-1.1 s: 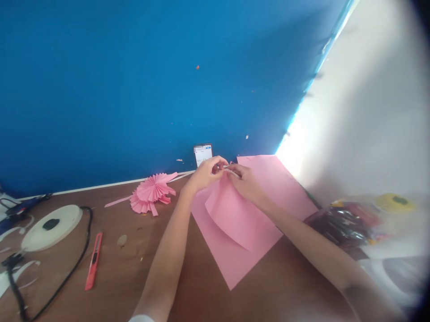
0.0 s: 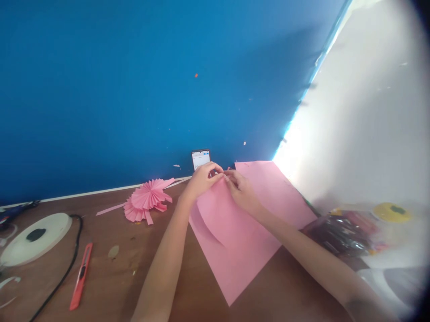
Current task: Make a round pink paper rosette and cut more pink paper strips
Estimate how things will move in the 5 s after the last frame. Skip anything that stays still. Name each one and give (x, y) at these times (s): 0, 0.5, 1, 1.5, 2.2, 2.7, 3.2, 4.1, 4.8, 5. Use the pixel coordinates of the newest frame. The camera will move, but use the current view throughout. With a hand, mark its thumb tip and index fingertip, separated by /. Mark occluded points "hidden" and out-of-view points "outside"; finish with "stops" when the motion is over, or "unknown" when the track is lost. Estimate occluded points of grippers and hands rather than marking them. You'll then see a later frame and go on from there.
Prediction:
small pink paper sheet with white taped edge: (224, 216) (224, 212) (217, 220) (222, 237) (213, 215) (216, 209) (215, 197) stops
left hand: (222, 174)/(223, 175) (207, 174)/(208, 178) (188, 199)/(189, 198) (213, 201)/(210, 203) (210, 195)/(205, 199) (199, 177)/(205, 189) (198, 170)/(207, 179) (192, 163)/(196, 170) (193, 176)/(194, 175) (194, 177)/(194, 174)
right hand: (228, 177)/(222, 174) (225, 182)/(221, 177) (229, 196)/(226, 195) (226, 196)/(217, 199) (226, 184)/(228, 186) (232, 182)/(233, 183) (236, 179)/(233, 176) (236, 183)/(234, 185) stops

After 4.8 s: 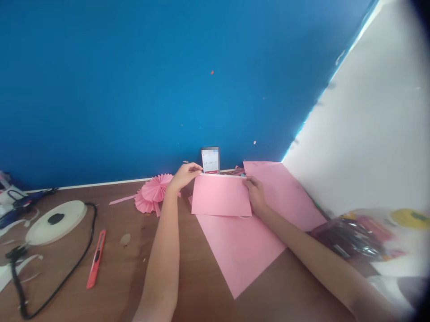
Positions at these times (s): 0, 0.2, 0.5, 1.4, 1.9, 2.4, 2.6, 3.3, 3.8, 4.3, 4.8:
small pink paper sheet with white taped edge: (221, 195) (222, 196) (221, 197) (220, 191) (221, 195) (221, 201) (222, 200) (217, 213) (202, 211) (211, 221) (212, 219)
left hand: (203, 172)/(203, 171) (203, 173)/(204, 170) (199, 169)/(199, 166) (197, 168)/(198, 170) (183, 165)/(185, 169) (185, 164)/(186, 166) (191, 171)/(189, 169) (217, 187)/(218, 185) (197, 183)/(197, 180) (204, 197)/(212, 190) (206, 194)/(205, 193)
right hand: (246, 182)/(244, 182) (245, 181)/(243, 182) (245, 182)/(243, 182) (246, 182)/(244, 182) (246, 182)/(244, 183) (243, 183)/(241, 184) (243, 183)/(242, 184) (234, 184)/(231, 183) (241, 194)/(235, 191) (247, 191)/(241, 189) (249, 194)/(243, 192)

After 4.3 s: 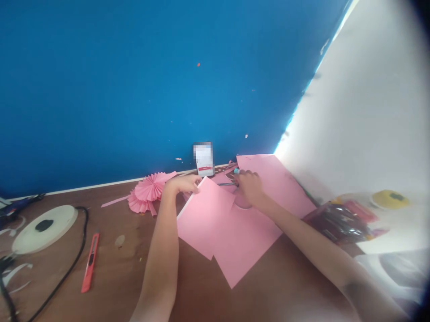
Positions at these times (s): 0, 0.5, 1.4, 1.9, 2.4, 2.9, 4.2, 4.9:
small pink paper sheet with white taped edge: (206, 216) (207, 214) (222, 206) (235, 198) (244, 211) (246, 205) (248, 201) (247, 201)
thin dark ring: (243, 199) (244, 199) (258, 185) stops
left hand: (197, 193)/(206, 186) (200, 190)/(198, 189) (202, 186)/(205, 173) (205, 189)/(206, 179) (208, 199)/(211, 193) (213, 198)/(209, 197) (211, 191)/(211, 192) (216, 191)/(210, 192)
right hand: (240, 185)/(235, 183) (242, 187)/(236, 186) (229, 185)/(231, 167) (243, 180)/(234, 169) (245, 188)/(242, 186) (249, 181)/(245, 180) (219, 198)/(209, 188) (219, 201)/(208, 197)

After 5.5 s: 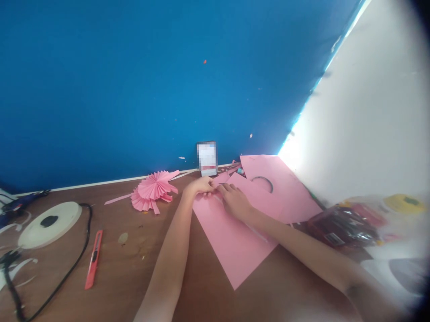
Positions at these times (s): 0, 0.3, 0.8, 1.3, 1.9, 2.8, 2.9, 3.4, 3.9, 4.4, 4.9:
right hand: (226, 198)/(218, 191) (227, 201)/(217, 189) (231, 200)/(217, 185) (222, 198)/(214, 191) (220, 203)/(209, 193) (221, 203)/(208, 194) (220, 203)/(208, 194) (220, 203)/(212, 198) stops

